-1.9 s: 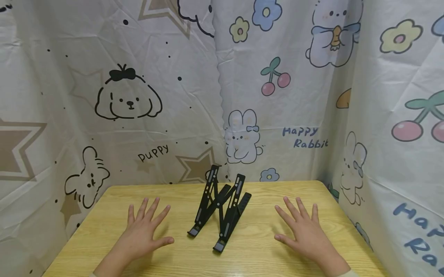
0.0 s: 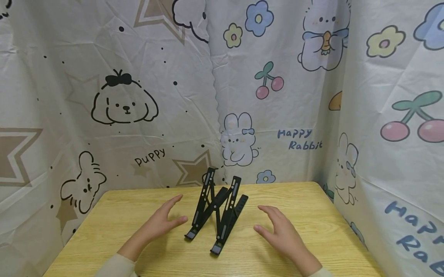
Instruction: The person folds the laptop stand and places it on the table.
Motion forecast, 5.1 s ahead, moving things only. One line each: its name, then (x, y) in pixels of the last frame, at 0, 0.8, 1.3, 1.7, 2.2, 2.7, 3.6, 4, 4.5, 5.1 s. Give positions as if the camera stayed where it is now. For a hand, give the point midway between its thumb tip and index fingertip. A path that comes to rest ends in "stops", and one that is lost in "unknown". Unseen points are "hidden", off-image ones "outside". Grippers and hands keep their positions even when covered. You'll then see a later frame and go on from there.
left hand: (186, 204) (190, 200) (194, 199) (197, 201) (199, 202) (200, 203) (200, 204) (200, 205) (200, 206) (202, 209)
right hand: (254, 213) (245, 214) (239, 215) (234, 218) (231, 219) (227, 219) (228, 216) stops

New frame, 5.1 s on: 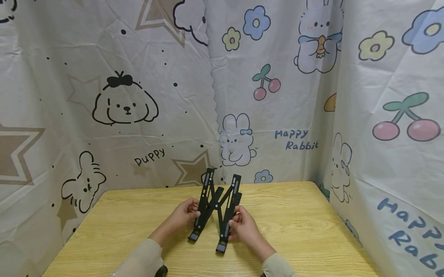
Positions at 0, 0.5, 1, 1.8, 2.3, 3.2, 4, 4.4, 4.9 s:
left hand: (201, 207) (202, 209) (204, 210) (208, 212) (209, 213) (209, 212) (211, 213) (213, 214) (216, 215)
right hand: (230, 215) (232, 212) (233, 211) (236, 209) (238, 209) (238, 210) (233, 211) (230, 212) (229, 212)

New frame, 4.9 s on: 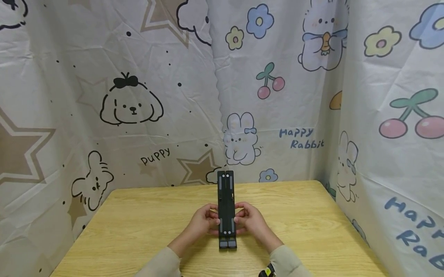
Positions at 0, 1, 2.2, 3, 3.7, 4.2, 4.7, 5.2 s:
left hand: (220, 214) (221, 217) (224, 211) (214, 225) (215, 226) (215, 225) (214, 224) (210, 222)
right hand: (233, 211) (233, 212) (231, 215) (248, 186) (237, 175) (239, 176) (244, 179) (247, 180)

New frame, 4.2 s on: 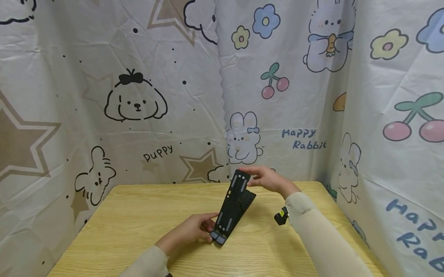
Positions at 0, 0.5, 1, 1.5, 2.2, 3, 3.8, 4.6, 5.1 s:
left hand: (216, 223) (215, 222) (211, 220) (214, 227) (209, 220) (204, 209) (213, 203) (225, 206) (224, 204)
right hand: (241, 175) (246, 178) (250, 179) (248, 177) (250, 181) (249, 185) (247, 185) (255, 195) (262, 214)

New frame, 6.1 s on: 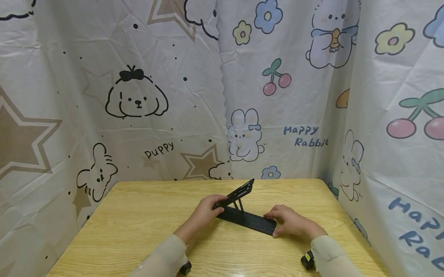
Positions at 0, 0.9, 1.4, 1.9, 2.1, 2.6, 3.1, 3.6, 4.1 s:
black folding laptop stand: (240, 209) (239, 212) (238, 214) (237, 216) (236, 216) (235, 218) (231, 219) (228, 219) (227, 219)
right hand: (265, 223) (262, 229) (258, 233) (255, 235) (254, 237) (247, 238) (240, 238) (235, 239) (234, 238)

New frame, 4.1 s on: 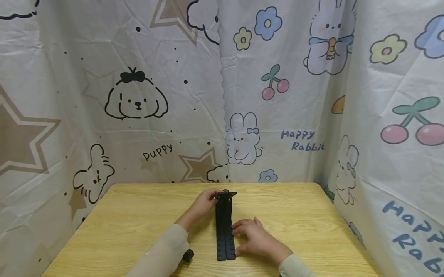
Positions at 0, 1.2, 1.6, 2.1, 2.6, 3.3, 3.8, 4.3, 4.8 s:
left hand: (220, 195) (213, 204) (215, 207) (217, 209) (219, 210) (218, 210) (218, 210) (218, 208) (218, 205)
right hand: (232, 240) (236, 225) (235, 214) (230, 211) (229, 211) (230, 210) (230, 210) (230, 208) (230, 206)

